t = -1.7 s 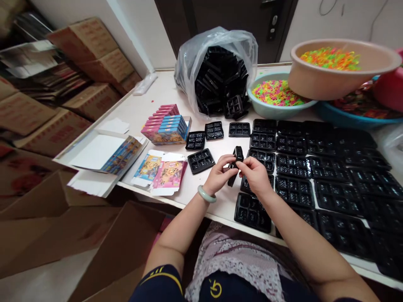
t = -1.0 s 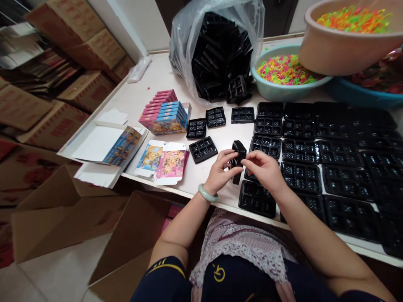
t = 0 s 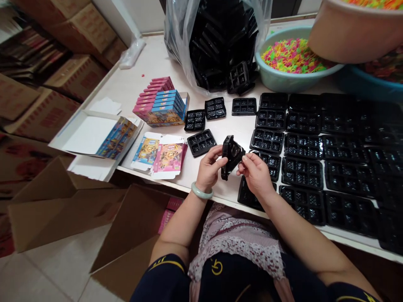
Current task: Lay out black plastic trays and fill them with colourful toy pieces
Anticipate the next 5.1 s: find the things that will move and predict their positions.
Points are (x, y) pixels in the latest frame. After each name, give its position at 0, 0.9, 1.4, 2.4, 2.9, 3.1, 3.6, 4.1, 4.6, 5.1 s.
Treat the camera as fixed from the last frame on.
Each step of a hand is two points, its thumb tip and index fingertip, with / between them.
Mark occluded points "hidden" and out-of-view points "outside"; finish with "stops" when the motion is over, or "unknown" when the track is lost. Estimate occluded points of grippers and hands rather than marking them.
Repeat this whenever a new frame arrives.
black plastic tray stack: (229, 156) (224, 151) (210, 148) (236, 163) (195, 159) (206, 170) (228, 180) (223, 175) (197, 172) (189, 173)
black plastic tray: hidden (242, 156) (237, 128) stops
left hand: (227, 160)/(225, 149) (219, 157)/(215, 145) (212, 153)/(207, 142) (234, 169)/(234, 157) (190, 161)/(186, 150) (210, 175)/(208, 162) (231, 187)/(233, 174) (222, 181)/(221, 170) (192, 176)/(190, 166) (193, 180)/(188, 169)
right hand: (242, 156)/(243, 161) (262, 156)/(264, 164) (241, 133)/(246, 138) (244, 158)/(244, 164) (244, 155)/(247, 160) (231, 172)/(232, 171) (233, 178)/(233, 177) (237, 177)/(239, 179) (248, 181)/(250, 185) (240, 183)/(245, 184)

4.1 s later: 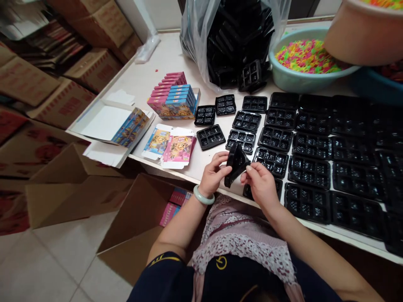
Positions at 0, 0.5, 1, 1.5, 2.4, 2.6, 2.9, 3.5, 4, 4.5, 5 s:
black plastic tray stack: (233, 164) (207, 159) (199, 161) (205, 162) (204, 162) (213, 157) (206, 160) stops
black plastic tray: hidden (240, 167) (237, 168) (226, 166) (234, 162) (239, 162) (240, 166) (240, 173) (242, 171) (238, 165) (237, 161)
black plastic tray: hidden hidden hidden hidden hidden hidden hidden hidden hidden (199, 158) (221, 162)
left hand: (231, 169)/(230, 160) (203, 163)/(200, 154) (202, 168)/(198, 157) (206, 169)/(203, 158) (205, 166)/(203, 157) (216, 168)/(217, 161) (232, 167)/(232, 164) (240, 163)/(240, 164) (234, 166)/(230, 169) (182, 163)/(182, 159) (214, 181)/(214, 172)
right hand: (246, 166)/(247, 169) (256, 171)/(258, 175) (248, 173)/(252, 176) (234, 188)/(232, 187) (233, 172)/(230, 170) (244, 162)/(241, 158) (245, 164)/(243, 160) (244, 166)/(241, 163) (247, 161)/(248, 161) (232, 176)/(229, 176) (236, 167)/(237, 160)

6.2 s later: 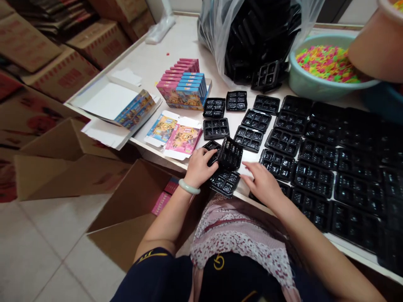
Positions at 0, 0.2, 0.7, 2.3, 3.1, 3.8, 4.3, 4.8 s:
black plastic tray stack: (212, 152) (213, 152) (198, 150) (216, 143) (245, 124) (239, 123) (238, 122) (236, 121)
black plastic tray: (248, 138) (248, 138) (248, 138) (254, 132) stops
black plastic tray: (230, 154) (232, 152) (241, 159) (246, 153) stops
left hand: (216, 162)/(217, 151) (218, 162)/(219, 152) (195, 161)/(191, 148) (214, 149)/(211, 140) (244, 133)/(245, 123) (240, 137)/(241, 123) (239, 135)/(240, 122) (237, 134)/(237, 120)
right hand: (240, 175)/(239, 164) (232, 167)/(228, 155) (235, 171)/(232, 163) (250, 151)/(247, 138) (270, 110)/(267, 105) (263, 81)/(265, 85) (268, 80)/(274, 79) (270, 86)/(275, 77)

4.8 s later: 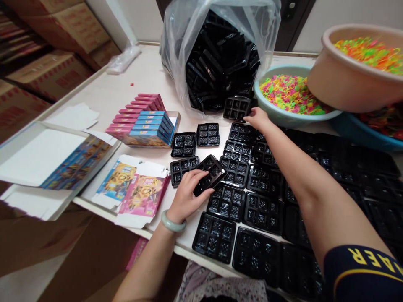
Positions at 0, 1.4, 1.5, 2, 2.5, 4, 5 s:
black plastic tray stack: (208, 174) (197, 181) (197, 181) (197, 181) (201, 179) (189, 223) (135, 228)
black plastic tray: (226, 202) (231, 206) (230, 205) (230, 204) (227, 202) (222, 225) (222, 225)
left hand: (211, 189)/(209, 173) (238, 191)/(241, 177) (243, 191)/(243, 181) (240, 189)/(242, 176) (205, 195)/(209, 185) (196, 242)/(195, 227) (124, 238)/(126, 221)
right hand: (245, 119)/(248, 110) (242, 142)/(237, 137) (243, 141)/(237, 137) (243, 143)/(239, 135) (227, 207)/(219, 193) (192, 231)/(200, 229) (223, 238)/(226, 232)

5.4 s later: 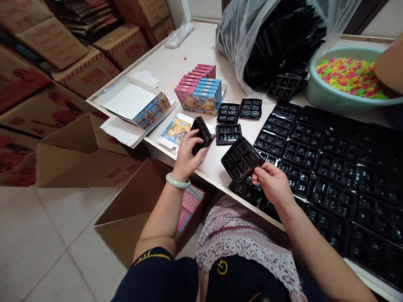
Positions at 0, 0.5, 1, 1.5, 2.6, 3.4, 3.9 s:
black plastic tray stack: (201, 135) (190, 135) stops
black plastic tray: (242, 160) (244, 156) (245, 157) (248, 161) (227, 159) (227, 145) (233, 147)
black plastic tray: hidden hidden hidden (213, 152) (213, 180) (226, 169) (219, 167)
black plastic tray: (229, 134) (229, 134) (229, 134) (229, 134) (237, 134) (238, 127) (238, 125)
left hand: (207, 150)/(204, 144) (251, 173)/(253, 161) (243, 164)/(245, 160) (208, 145)/(207, 145) (219, 196)/(222, 195) (227, 165)/(230, 155) (235, 156)/(236, 150)
right hand: (254, 168)/(257, 171) (247, 162)/(252, 168) (247, 160)/(246, 163) (266, 161)/(265, 165) (234, 147)/(229, 138) (244, 136)/(235, 131) (247, 131)/(238, 125)

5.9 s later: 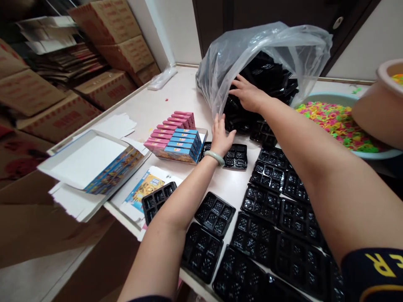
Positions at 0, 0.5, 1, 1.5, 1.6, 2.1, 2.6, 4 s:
black plastic tray: (235, 156) (236, 156) (246, 179) (249, 216) (249, 213) (246, 227) (266, 244) (268, 231)
black plastic tray: hidden hidden hidden hidden hidden hidden (229, 227) (234, 205)
left hand: (235, 131)/(227, 114) (241, 168)/(244, 166) (227, 183)/(228, 179) (259, 238)/(256, 217) (256, 235)/(252, 218) (247, 254)/(242, 234) (220, 225)/(221, 208) (283, 236)/(273, 225)
right hand: (233, 97)/(223, 90) (252, 155)/(247, 152) (265, 193)/(264, 188) (260, 238)/(259, 229) (255, 237)/(258, 231) (243, 246)/(251, 245) (293, 256)/(290, 242) (281, 235)/(282, 231)

